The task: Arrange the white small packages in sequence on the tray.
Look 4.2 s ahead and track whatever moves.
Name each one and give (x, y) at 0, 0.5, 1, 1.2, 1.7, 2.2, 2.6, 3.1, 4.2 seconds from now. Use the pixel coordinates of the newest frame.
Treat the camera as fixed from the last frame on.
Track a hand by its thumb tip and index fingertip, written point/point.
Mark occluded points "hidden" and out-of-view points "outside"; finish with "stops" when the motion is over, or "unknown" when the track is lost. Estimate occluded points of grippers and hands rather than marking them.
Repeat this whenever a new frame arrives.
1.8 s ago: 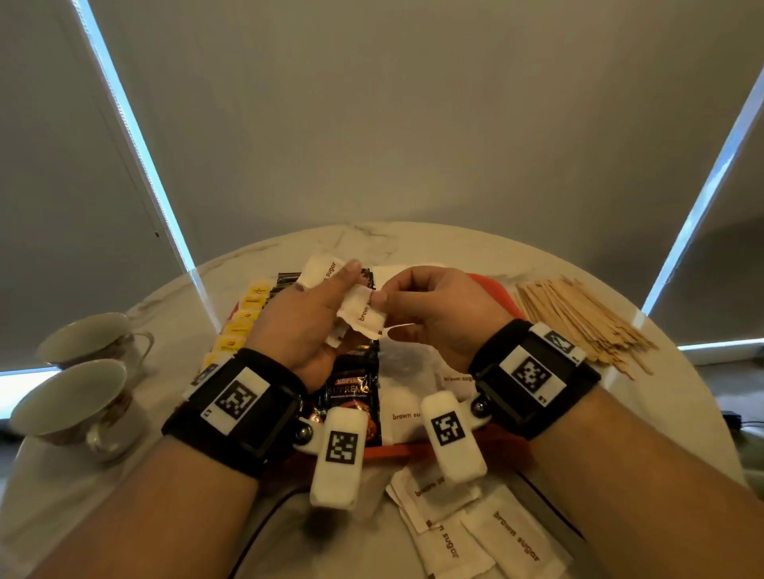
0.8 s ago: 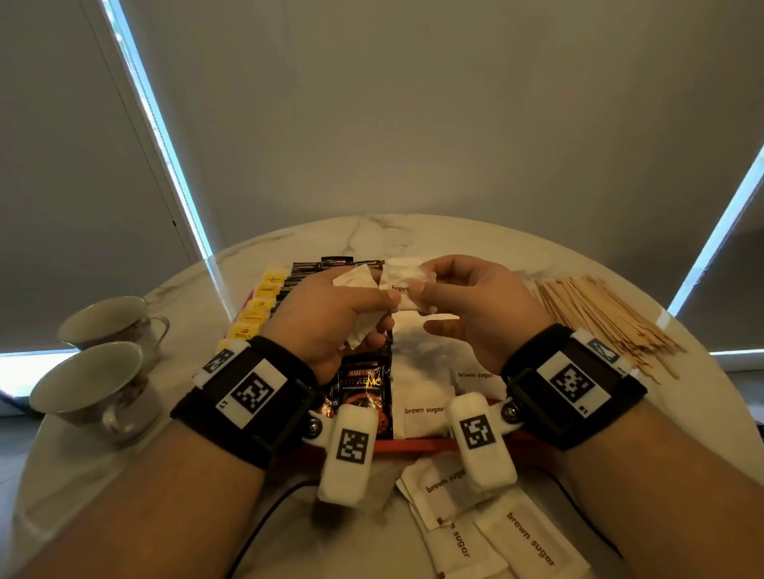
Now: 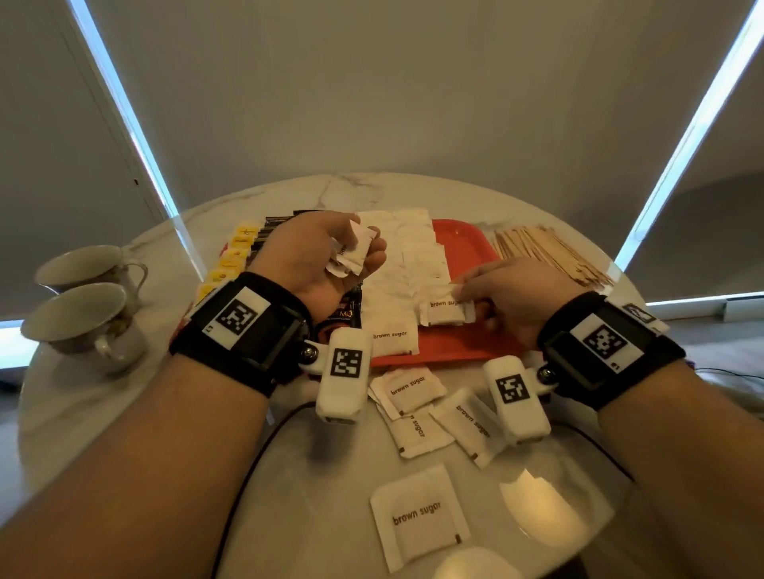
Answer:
white brown sugar packet: (445, 306) (444, 317) (431, 320) (431, 322) (441, 321) (441, 321) (441, 321) hidden hidden
white brown sugar packet: hidden hidden hidden hidden (376, 273) (387, 270) (436, 296) (439, 324) (429, 330)
bunch of white brown sugar packets: (351, 249) (342, 272) (340, 272) (342, 271) (335, 261) (340, 262) (335, 273) (337, 275) (349, 281)
left hand: (352, 247)/(362, 224) (345, 274)/(359, 248) (342, 275)/(361, 249) (343, 279)/(364, 253) (373, 256)/(367, 240) (372, 261)/(370, 252) (352, 247)/(359, 253) (356, 253)/(360, 257) (350, 277)/(369, 266)
right hand: (456, 298)/(451, 295) (452, 303)/(447, 295) (428, 297)/(429, 311) (430, 297)/(428, 312) (386, 256)/(390, 258) (391, 256)/(395, 257) (451, 294)/(443, 286) (452, 317)/(450, 312) (426, 299)/(426, 307)

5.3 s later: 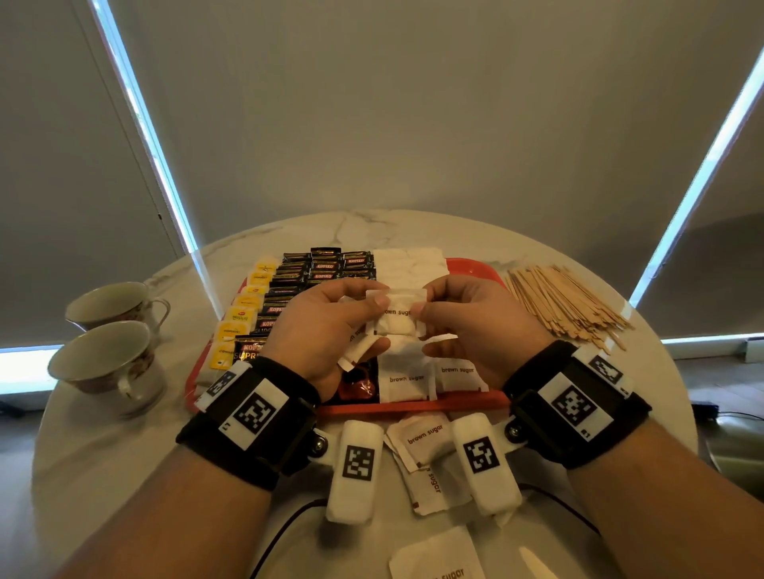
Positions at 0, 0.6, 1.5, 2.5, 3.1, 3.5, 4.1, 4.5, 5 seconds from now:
white brown sugar packet: (398, 313) (456, 350) (449, 378) (457, 376) stops
white brown sugar packet: hidden hidden hidden hidden (350, 304) (368, 273) (360, 284) (371, 290) (402, 325)
bunch of white brown sugar packets: (359, 347) (364, 340) (363, 339) (357, 320) (345, 306) (350, 302) (322, 287) (323, 288) hidden
left hand: (384, 296)/(385, 290) (382, 313)/(379, 292) (377, 319)/(375, 292) (352, 328)/(355, 284) (349, 315)/(345, 274) (358, 274)/(358, 272) (361, 280)/(355, 271) (357, 300)/(348, 277) (320, 300)/(319, 268)
right hand: (409, 310)/(412, 308) (471, 343)/(458, 339) (455, 352)/(445, 361) (480, 268)/(483, 284) (468, 243)/(467, 267) (385, 251)/(383, 258) (372, 292)/(368, 286) (390, 293)/(387, 285) (422, 322)/(416, 314)

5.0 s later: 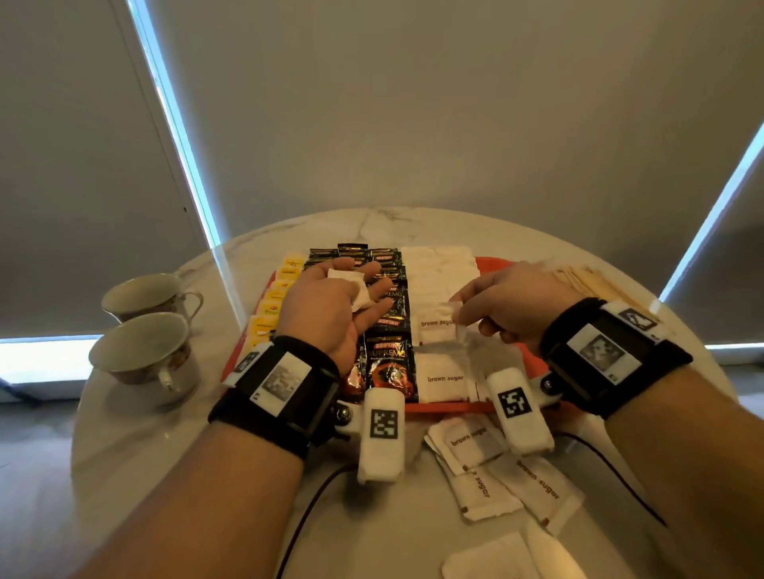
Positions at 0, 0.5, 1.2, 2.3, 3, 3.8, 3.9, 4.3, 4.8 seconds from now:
white brown sugar packet: (439, 324) (439, 337) stops
white brown sugar packet: (350, 288) (351, 289) (368, 284) (414, 274) (492, 322) (486, 339) (490, 345) (486, 340) (486, 340)
left hand: (355, 296)/(354, 263) (354, 295)/(354, 261) (367, 269)/(377, 253) (390, 285)/(397, 261) (421, 292)/(422, 284) (488, 321)/(498, 307) (484, 340)/(499, 326) (476, 365)/(488, 346) (473, 354)/(489, 338)
right hand: (460, 321)/(454, 312) (453, 327)/(453, 327) (416, 271)/(411, 288) (430, 276)/(423, 284) (509, 335)/(507, 330) (491, 322)/(487, 325) (492, 321)/(487, 326) (531, 283)/(514, 291) (516, 260)/(510, 280)

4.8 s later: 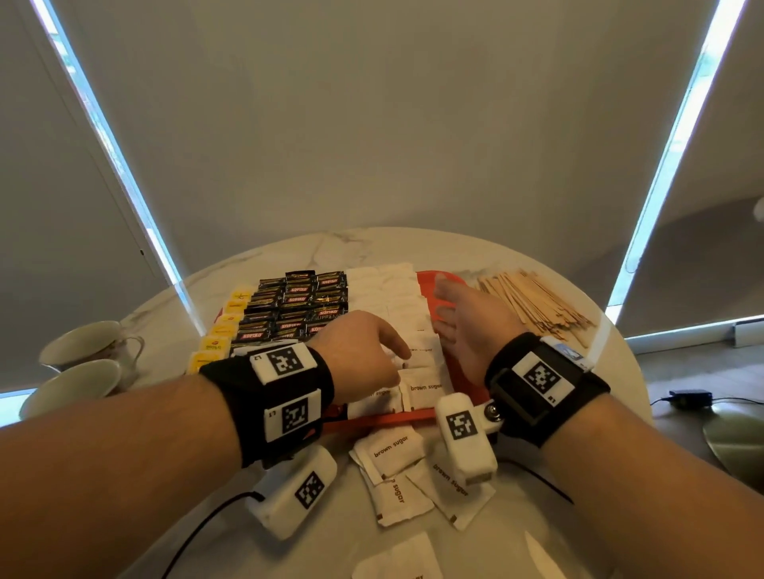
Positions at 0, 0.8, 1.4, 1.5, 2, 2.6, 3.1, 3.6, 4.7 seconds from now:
white brown sugar packet: (452, 488) (465, 511) (382, 472) (371, 417) hidden hidden hidden hidden hidden
bunch of white brown sugar packets: hidden hidden (339, 450) (314, 395) (330, 290) (304, 292) (300, 302) stops
white brown sugar packet: hidden hidden hidden hidden hidden (332, 293) (326, 296) (334, 295) (354, 331)
left hand: (396, 370)/(412, 353) outside/(387, 462) (346, 470)/(350, 449) (324, 405)/(330, 389) (352, 286)/(352, 278) (334, 280)/(334, 277) (322, 288)/(321, 283) (316, 284)/(315, 283) (303, 299)/(315, 289)
right hand: (429, 277)/(437, 294) (445, 524)/(409, 458) (375, 473)/(377, 450) (364, 417)/(370, 399) (353, 289)/(353, 295) (352, 286)/(348, 293) (344, 305)/(348, 300) (365, 292)/(362, 290) (364, 313)/(369, 321)

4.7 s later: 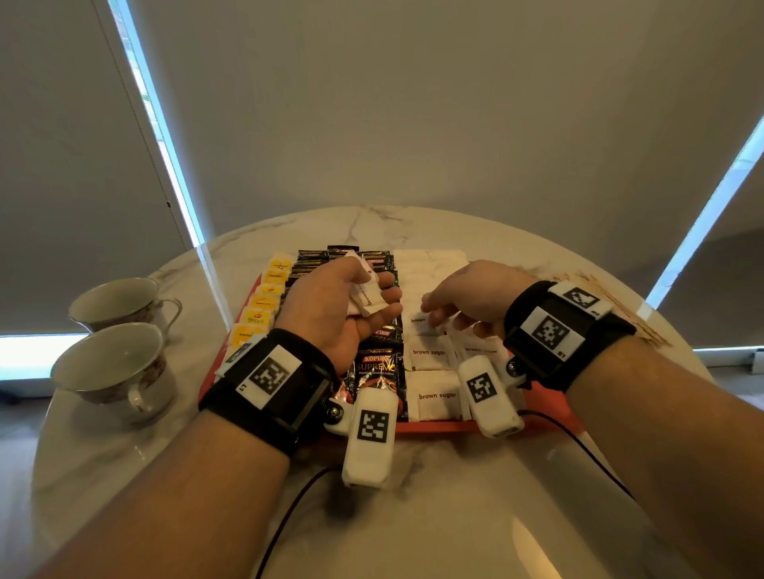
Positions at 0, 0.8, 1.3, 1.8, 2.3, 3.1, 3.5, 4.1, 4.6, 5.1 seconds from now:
bunch of white brown sugar packets: (363, 286) (369, 276) (357, 270) (366, 275) (373, 287) (373, 285) (372, 284) (380, 289) (351, 269) (349, 268)
white brown sugar packet: hidden (416, 283) (417, 286) (421, 281) (476, 302) (471, 323) stops
left hand: (366, 279)/(377, 269) (410, 265)/(398, 269) (397, 272)/(388, 262) (409, 299)/(395, 266) (372, 283)/(384, 274) (372, 278)/(378, 266) (372, 278)/(376, 265) (369, 278)/(382, 269) (388, 258)/(381, 255) (387, 278)/(365, 258)
right hand: (426, 302)/(429, 311) (406, 307)/(404, 288) (419, 276)/(415, 280) (437, 267)/(437, 263) (494, 308)/(494, 297) (489, 302)/(487, 298) (497, 271)/(496, 277) (489, 249)/(479, 269) (401, 263)/(408, 270) (421, 275)/(421, 268)

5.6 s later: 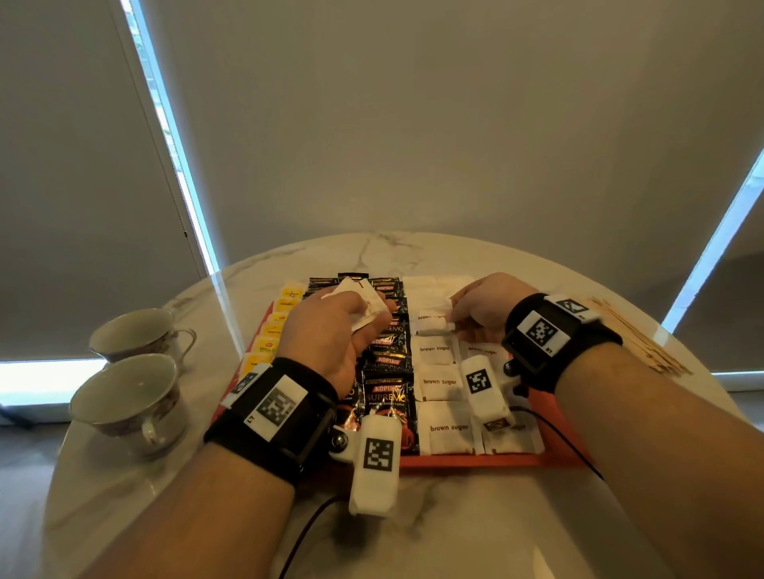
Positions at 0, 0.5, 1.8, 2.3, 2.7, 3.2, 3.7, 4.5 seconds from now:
bunch of white brown sugar packets: (361, 301) (363, 300) (383, 315) (383, 323) (370, 312) (371, 313) (373, 313) (396, 319)
white brown sugar packet: hidden hidden (412, 304) (434, 276) (482, 306) (476, 324) (476, 328) (479, 332)
left hand: (362, 304)/(357, 286) (362, 302)/(357, 285) (399, 297)/(401, 298) (394, 301)/(392, 294) (370, 320)/(370, 288) (372, 319)/(371, 286) (373, 319)/(372, 287) (397, 304)/(398, 298)
right hand: (452, 322)/(450, 317) (446, 297)/(447, 298) (411, 308)/(413, 308) (442, 286)/(447, 278) (497, 315)/(500, 313) (485, 327)/(497, 331) (476, 305)/(474, 306) (520, 298)/(511, 311)

